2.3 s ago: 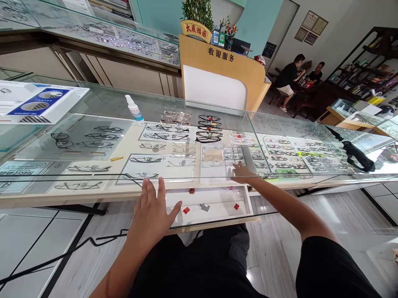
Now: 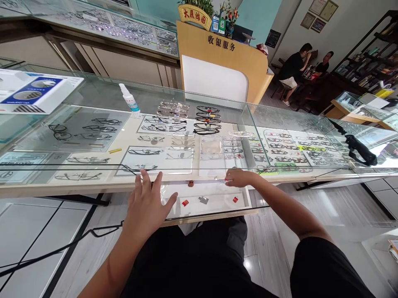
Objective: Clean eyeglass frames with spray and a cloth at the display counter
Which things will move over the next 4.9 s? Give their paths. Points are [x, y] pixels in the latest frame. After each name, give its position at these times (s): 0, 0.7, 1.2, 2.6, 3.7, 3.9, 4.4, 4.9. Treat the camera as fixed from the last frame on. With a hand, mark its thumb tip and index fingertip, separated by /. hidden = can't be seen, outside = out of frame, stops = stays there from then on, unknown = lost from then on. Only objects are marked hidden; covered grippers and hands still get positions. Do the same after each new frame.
clear pink glasses: [221, 178] [234, 163] stops
clear pink glasses: [241, 134] [241, 134] [241, 134] [225, 183] [232, 180] stops
right hand: [225, 185]/[226, 185] [237, 170]/[233, 166] [236, 176]/[234, 172] [240, 193]/[230, 186] [234, 179]/[235, 173] [235, 179]/[236, 173] [232, 180]/[233, 175] [253, 152]/[251, 150]

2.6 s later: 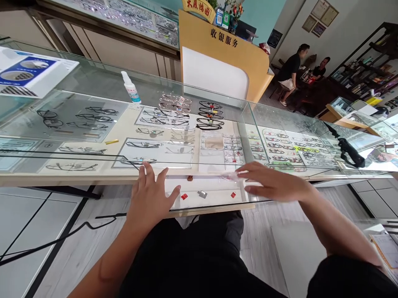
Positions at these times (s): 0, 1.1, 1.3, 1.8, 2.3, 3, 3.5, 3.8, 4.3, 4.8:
beige cleaning cloth: [212, 142] [212, 142] [212, 142] [212, 142] [212, 142] [217, 140] [133, 136] [123, 136] [106, 137] [106, 137]
left hand: [176, 184]/[164, 169] [177, 185]/[165, 171] [176, 185]/[165, 171] [176, 185]/[165, 172] [179, 179]/[174, 168] [214, 142]/[217, 139] [136, 127]/[138, 122] [132, 123]/[128, 113] [210, 110]/[212, 110] [218, 106]/[213, 109]
right hand: [245, 187]/[233, 180] [234, 176]/[234, 170] [234, 175]/[235, 170] [232, 176]/[232, 171] [254, 150]/[252, 147] [268, 147]/[270, 144] [267, 146]/[270, 143] stops

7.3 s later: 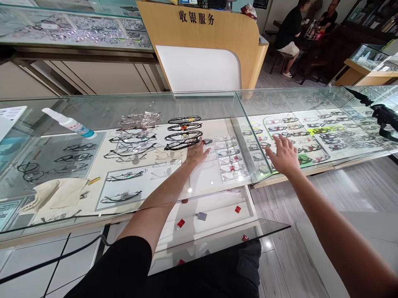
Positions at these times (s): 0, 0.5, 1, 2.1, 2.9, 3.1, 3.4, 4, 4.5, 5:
black glasses with yellow tag: [185, 120] [185, 120] hidden [207, 113] [214, 183] [203, 162] [201, 150] [205, 150] [203, 150] [202, 152]
left hand: [209, 149]/[204, 143] [229, 207]/[230, 210] [181, 120]/[190, 124] [202, 123]/[206, 124] [223, 199]/[218, 191] [211, 174]/[207, 168] [207, 159]/[204, 157] [209, 155]/[207, 154] [209, 156]/[207, 155] [227, 206]/[231, 208]

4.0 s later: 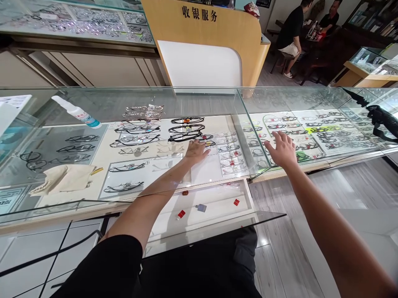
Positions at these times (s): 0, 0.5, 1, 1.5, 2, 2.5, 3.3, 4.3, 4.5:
black glasses with orange tag: [187, 121] [187, 121] [187, 121] [187, 121] [188, 121] [196, 110] [212, 175] [206, 153] [206, 152]
left hand: [209, 150]/[207, 149] [209, 150]/[207, 149] [226, 197]/[230, 199] [198, 141]/[204, 147] [183, 119]/[187, 125] [193, 118]/[199, 115] [217, 189]/[216, 177] [208, 163]/[208, 154] [208, 164]/[208, 154]

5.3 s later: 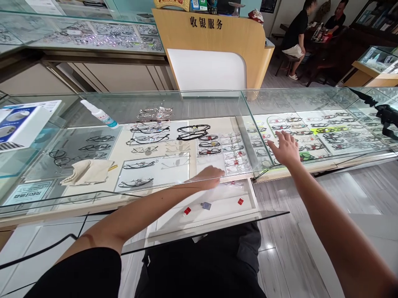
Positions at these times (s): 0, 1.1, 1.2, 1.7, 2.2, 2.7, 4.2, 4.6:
black glasses with pale tag: [194, 128] [196, 127] [195, 123] [238, 186] [216, 178] [212, 160] hidden [212, 161]
left hand: [218, 178]/[222, 178] [194, 126]/[196, 134] [194, 125]/[196, 130] [235, 197]/[234, 193] [218, 189]/[217, 186] [212, 169]/[214, 163] [227, 178]/[220, 182] [196, 146]/[195, 145]

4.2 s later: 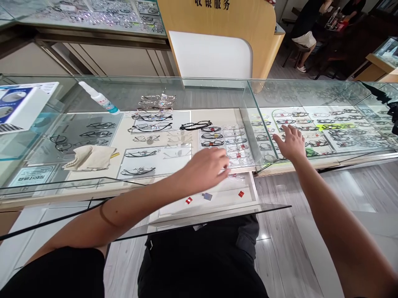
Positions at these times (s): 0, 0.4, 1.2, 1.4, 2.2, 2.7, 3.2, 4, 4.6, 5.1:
black glasses with red tag: [196, 125] [197, 125] [237, 196] [227, 194] [215, 164] stops
left hand: [230, 170]/[223, 173] [200, 137]/[198, 136] [233, 214]/[234, 206] [227, 208]/[225, 203] [215, 176]/[216, 171] [216, 177]/[216, 172] [209, 186]/[216, 184] [31, 154]/[46, 145] [52, 150]/[33, 148] [53, 151]/[32, 149]
right hand: [274, 134]/[282, 126] [274, 134]/[282, 126] [274, 134]/[282, 126] [274, 134]/[282, 126] [274, 134]/[282, 125] [274, 134]/[282, 125] [274, 134]/[282, 126] [266, 123]/[271, 119] [150, 100]/[157, 103] [140, 105]/[154, 106]

